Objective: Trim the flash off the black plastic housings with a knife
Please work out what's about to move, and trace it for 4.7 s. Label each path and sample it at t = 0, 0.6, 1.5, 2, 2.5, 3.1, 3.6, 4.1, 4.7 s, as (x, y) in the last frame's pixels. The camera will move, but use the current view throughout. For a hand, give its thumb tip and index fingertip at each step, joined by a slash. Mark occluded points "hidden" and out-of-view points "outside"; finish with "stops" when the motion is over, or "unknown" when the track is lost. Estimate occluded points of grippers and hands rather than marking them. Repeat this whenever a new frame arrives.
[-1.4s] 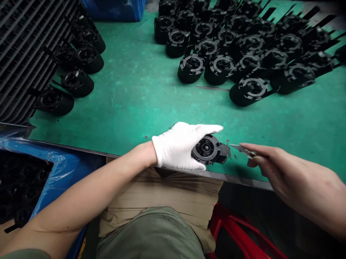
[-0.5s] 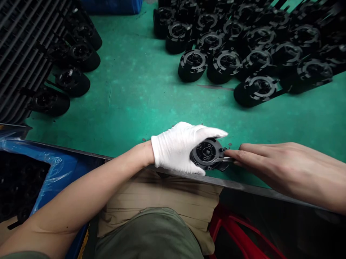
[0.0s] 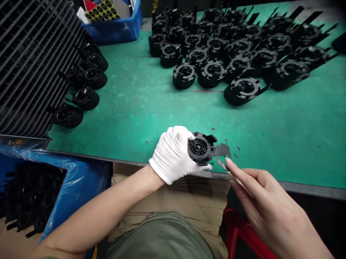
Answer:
round black plastic housing: (199, 149) (200, 149) (201, 149) (203, 146) (204, 149) (204, 149) stops
slim metal utility knife: (232, 176) (219, 158) (219, 155) (260, 157) (239, 154) (226, 152) (225, 154) (229, 155) (242, 173)
left hand: (212, 167)/(193, 136) (211, 163)/(197, 133) (211, 163)/(197, 136) (202, 160)/(210, 126) (196, 159)/(223, 126) (202, 164)/(222, 126) (203, 165)/(224, 127) (205, 163)/(222, 128) (223, 172)/(208, 135)
right hand: (235, 185)/(228, 157) (246, 180)/(215, 154) (254, 181)/(219, 148) (262, 164)/(252, 146) (249, 161)/(232, 147) (249, 157)/(224, 152) (253, 151)/(223, 151) (244, 167)/(226, 152) (245, 190)/(238, 163)

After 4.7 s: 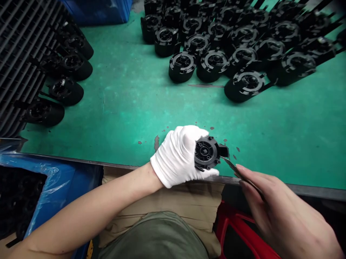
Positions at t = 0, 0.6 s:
slim metal utility knife: (242, 177) (231, 165)
right hand: (244, 193)/(240, 167) (261, 184)/(229, 163)

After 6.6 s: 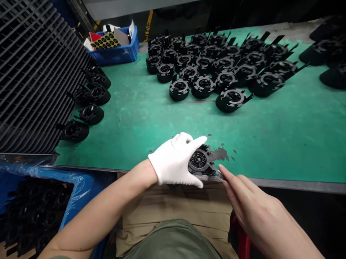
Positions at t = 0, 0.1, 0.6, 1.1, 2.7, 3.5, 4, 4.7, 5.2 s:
round black plastic housing: (200, 160) (200, 160) (201, 161) (201, 162) (200, 162) (202, 153) (203, 154) (204, 155) (202, 151)
slim metal utility knife: hidden (223, 178) (222, 176) (225, 179) (220, 171) (227, 169) (222, 166) (222, 161) (242, 159)
left hand: (202, 184)/(207, 137) (198, 182)/(212, 139) (204, 176)/(216, 145) (204, 177)/(216, 146) (201, 174)/(215, 147) (210, 178)/(201, 140) (215, 179)/(201, 139) (216, 175)/(203, 142) (199, 166)/(214, 136)

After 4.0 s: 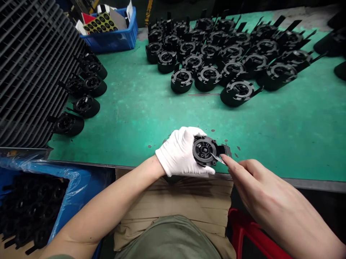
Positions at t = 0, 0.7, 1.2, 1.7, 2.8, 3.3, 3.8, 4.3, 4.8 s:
round black plastic housing: (205, 151) (206, 152) (204, 148) (205, 149) (205, 150) (205, 149) (208, 144) (203, 149) (204, 150)
slim metal utility knife: (225, 163) (225, 159) (247, 157) (228, 152) (228, 152) (235, 156) (238, 161) (227, 155) (225, 157)
left hand: (217, 177)/(204, 135) (218, 173)/(205, 138) (200, 164)/(218, 132) (205, 167)/(218, 131) (204, 166)/(215, 131) (206, 166)/(215, 131) (212, 160)/(214, 125) (206, 169)/(209, 138) (207, 168)/(209, 145)
right hand: (246, 182)/(223, 158) (249, 172)/(226, 159) (256, 165)/(241, 148) (240, 158)/(225, 150) (240, 148)/(224, 150) (236, 163)/(225, 149) (238, 170)/(232, 151) (233, 164)/(225, 150) (255, 173)/(221, 153)

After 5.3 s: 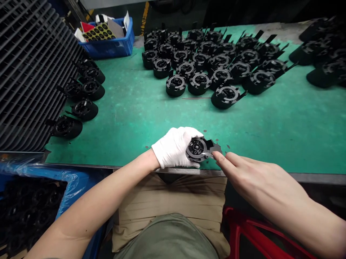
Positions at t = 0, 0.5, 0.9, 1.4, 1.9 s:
slim metal utility knife: (216, 156) (220, 154) (215, 154) (213, 154) (212, 149)
left hand: (200, 165)/(201, 143) (204, 161)/(190, 137) (205, 162)/(198, 125) (207, 160)/(205, 131) (208, 160)/(204, 131)
right hand: (239, 169)/(211, 155) (225, 163)/(215, 147) (227, 163)/(213, 149) (234, 166)/(209, 151) (234, 161)/(213, 150)

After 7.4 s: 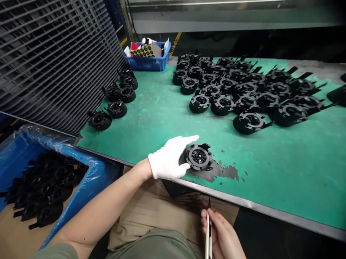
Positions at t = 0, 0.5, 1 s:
left hand: (188, 167)/(198, 139) (201, 168)/(191, 138) (196, 183)/(203, 141)

